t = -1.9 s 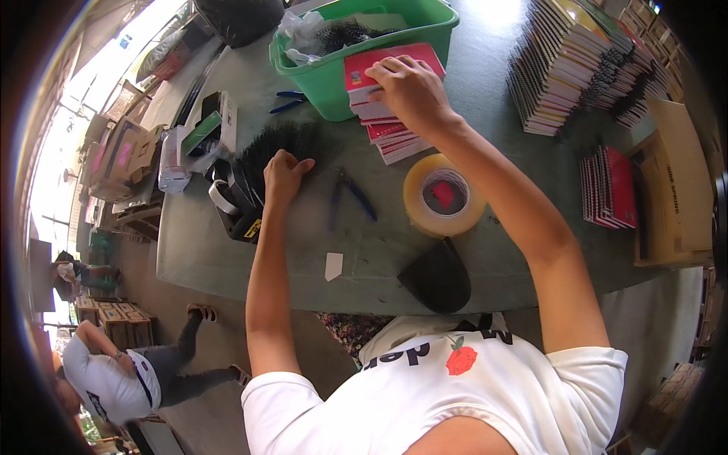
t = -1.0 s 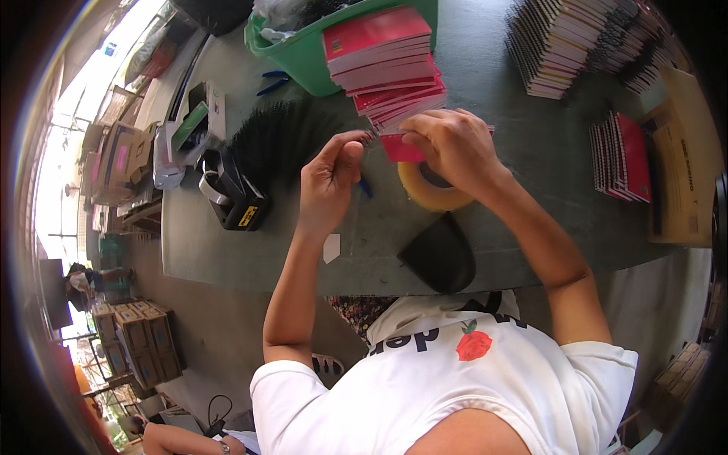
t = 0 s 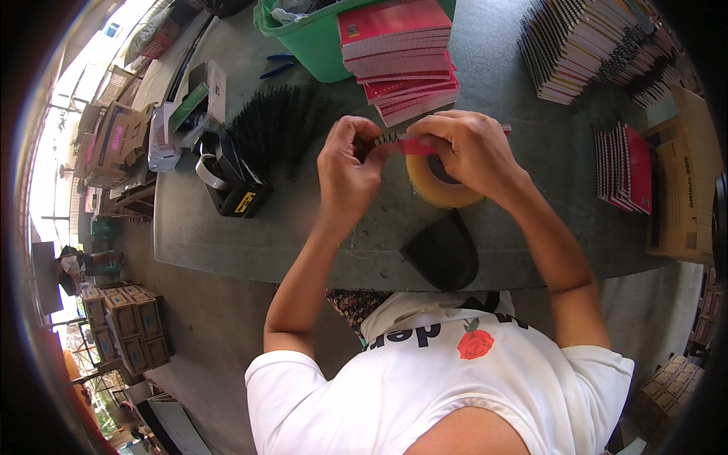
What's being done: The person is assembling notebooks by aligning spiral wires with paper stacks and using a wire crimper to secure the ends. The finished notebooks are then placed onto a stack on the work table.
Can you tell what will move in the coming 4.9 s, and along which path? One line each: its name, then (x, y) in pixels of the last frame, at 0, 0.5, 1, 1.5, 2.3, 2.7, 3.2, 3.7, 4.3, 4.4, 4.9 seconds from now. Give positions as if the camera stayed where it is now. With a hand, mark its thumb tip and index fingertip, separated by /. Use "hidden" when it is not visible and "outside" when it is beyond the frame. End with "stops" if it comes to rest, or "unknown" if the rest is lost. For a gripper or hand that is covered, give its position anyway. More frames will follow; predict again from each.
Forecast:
red notebook: (446, 140) (459, 135) (457, 132) (462, 140) (455, 141) (468, 139) (468, 140) (430, 136) (479, 150) (488, 146) (656, 144)
black rubber pad: (442, 251) (442, 251) (395, 143) (410, 128) (473, 210) (461, 261) stops
black spiral coil: (384, 139) (377, 141) (413, 133) (446, 127) (438, 129) (450, 129) (444, 135) (429, 127) (477, 141) (484, 136) (637, 125)
left hand: (382, 137)/(384, 130) (376, 155)/(373, 139) (372, 140)/(384, 104) (384, 120)/(399, 79) (457, 192)/(488, 171) (469, 174)/(471, 147) (479, 147)/(483, 129) (502, 156)/(509, 143) (465, 142)/(472, 128) (459, 147)/(466, 131) (546, 179)/(572, 151)
right hand: (429, 139)/(418, 127) (405, 142)/(403, 122) (471, 135)/(464, 120) (472, 145)/(461, 127) (480, 154)/(468, 133) (487, 142)/(478, 123) (481, 153)/(477, 141) (487, 151)/(482, 140) (488, 163)/(488, 142) (509, 161)/(530, 124) (665, 154)/(651, 149)

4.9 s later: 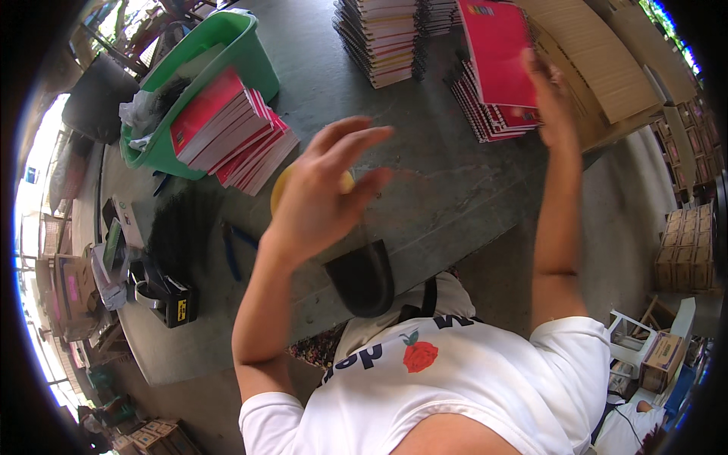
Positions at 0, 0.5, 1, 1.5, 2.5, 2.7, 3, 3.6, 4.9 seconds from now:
red notebook: (500, 55) (503, 90) stops
red notebook: (206, 108) (206, 108) (213, 107) (195, 96) (304, 172) (282, 175) (285, 178) (288, 174) (288, 172)
black spiral coil: (470, 51) (486, 94) stops
left hand: (378, 173)/(387, 131) (195, 217)/(189, 213) (173, 220)/(166, 220) (218, 214)/(199, 213) (288, 196)/(281, 181) (281, 196)/(276, 178) (216, 229)/(206, 229) (301, 247)/(296, 209) (236, 210)/(230, 207)
right hand: (516, 57)/(505, 62) (519, 76)/(523, 63) (216, 128)/(201, 122) (217, 102)/(200, 83) (323, 180)/(330, 146) (285, 164)/(267, 141) (281, 174)/(272, 169) (265, 176)/(262, 169) (265, 182)/(254, 171)

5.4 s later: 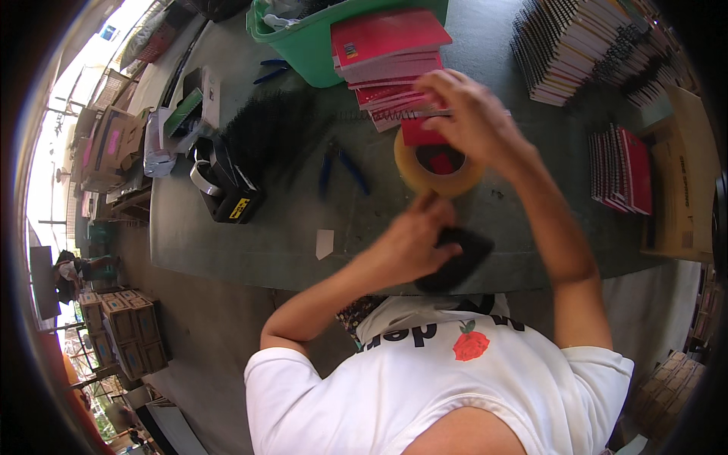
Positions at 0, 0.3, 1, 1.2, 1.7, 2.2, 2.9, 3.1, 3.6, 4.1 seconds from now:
red notebook: (449, 127) (460, 128) (452, 131) (460, 139) (446, 137) (454, 139) (454, 140) (453, 139) (460, 137) (462, 136)
black rubber pad: (455, 257) (408, 166) (431, 159) (431, 146) (463, 254) (460, 247) stops
black spiral coil: (381, 115) (388, 109) (413, 117) (467, 134) (426, 132) (447, 131) (442, 129) (441, 132) (453, 129) (460, 124)
left hand: (452, 239)/(449, 217) (395, 148)/(402, 112) (417, 143)/(438, 113) (419, 140)/(435, 106) (460, 229)/(464, 213) (442, 138)/(448, 118) (431, 138)/(428, 115) (447, 139)/(439, 111) (454, 135)/(448, 111) (463, 130)/(459, 109)
right hand: (428, 114)/(426, 88) (471, 134)/(466, 111) (455, 147)/(451, 127) (452, 149)/(445, 127) (450, 141)/(446, 122) (468, 142)/(462, 128) (460, 136)/(458, 119) (461, 142)/(457, 128) (468, 140)/(464, 125) (478, 135)/(474, 116)

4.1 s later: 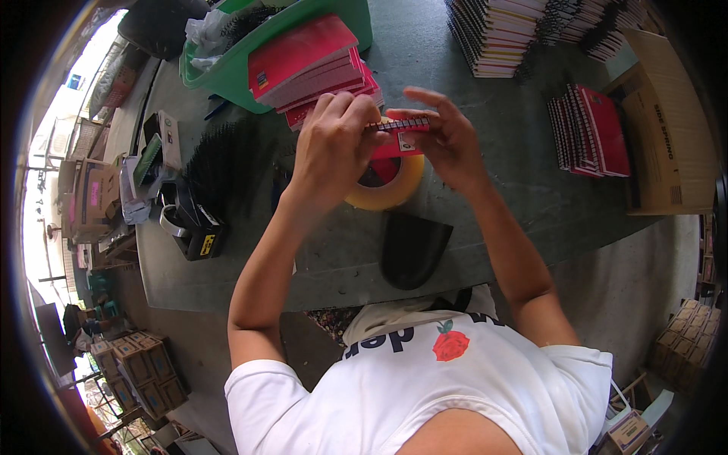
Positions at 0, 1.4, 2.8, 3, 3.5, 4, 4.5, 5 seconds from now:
red notebook: (384, 139) (426, 126) (606, 133) stops
red notebook: (300, 55) (300, 55) (304, 54) (299, 48) (365, 139) stops
black spiral coil: (381, 126) (429, 112) (591, 133) stops
left hand: (386, 132)/(378, 110) (387, 130)/(390, 115) (255, 159)/(243, 156) (228, 145)/(215, 141) (333, 150)/(331, 140) (313, 157)/(311, 147) (312, 165)/(301, 151) (398, 225)/(386, 204)
right hand: (405, 132)/(397, 113) (446, 107)/(460, 84) (293, 86)/(275, 70) (295, 73)/(276, 61) (360, 120)/(357, 92) (344, 141)/(340, 129) (342, 151)/(330, 138) (324, 141)/(312, 127)

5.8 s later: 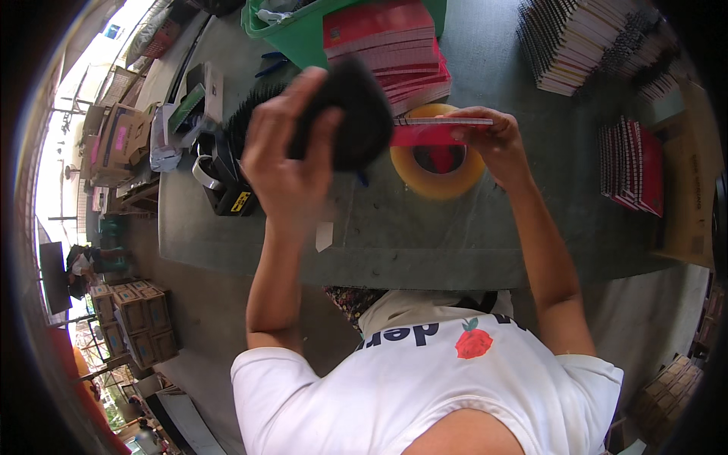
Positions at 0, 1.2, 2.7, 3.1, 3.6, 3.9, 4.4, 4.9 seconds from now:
red notebook: (439, 132) (459, 128) (446, 132) (432, 129) (440, 140) (433, 150) (414, 142) (494, 104)
black rubber pad: (346, 116) (419, 101) (449, 235) stops
black spiral coil: (398, 122) hidden (423, 119) (404, 118) (417, 133) (425, 144) (395, 132) (499, 104)
left hand: (345, 123)/(338, 86) (415, 104)/(423, 74) (466, 134)/(472, 114) (476, 143)/(484, 126) (476, 149)/(481, 135) (471, 145)/(477, 132) (469, 146)/(484, 129) (465, 141)/(469, 120)
right hand: (452, 131)/(444, 114) (446, 133)/(437, 112) (474, 138)/(473, 125) (474, 139)/(478, 129) (472, 145)/(477, 131) (470, 143)/(470, 131) (471, 143)/(471, 130) (501, 118)/(498, 108)

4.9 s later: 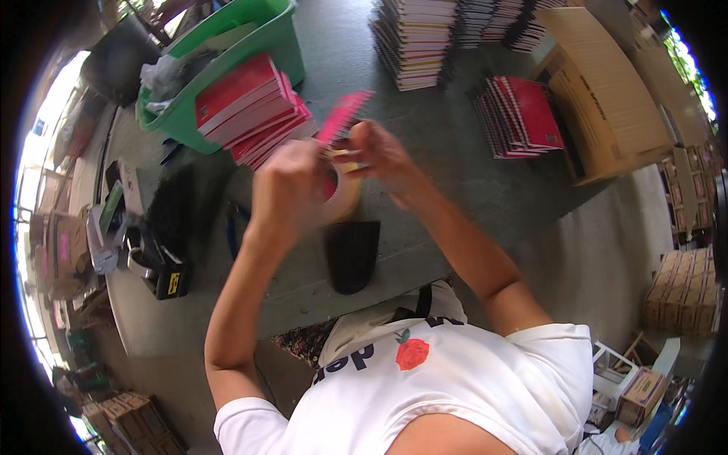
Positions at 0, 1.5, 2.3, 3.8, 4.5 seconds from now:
red notebook: (337, 125) (527, 106) stops
red notebook: (235, 88) (239, 89) (317, 157) (312, 158) (318, 152)
black rubber pad: (351, 255) (351, 255) (351, 255) (351, 255) (230, 180)
black spiral coil: (345, 123) (515, 111) stops
black spiral coil: hidden hidden hidden (252, 183) (281, 151)
left hand: (330, 167)/(327, 148) (180, 192)/(172, 191) (257, 191)/(241, 183) (244, 194)/(235, 182) (236, 188)/(227, 151)
right hand: (357, 134)/(356, 125) (233, 111)/(217, 105) (277, 165)/(279, 154) (270, 170)/(265, 159) (324, 153)/(312, 138)

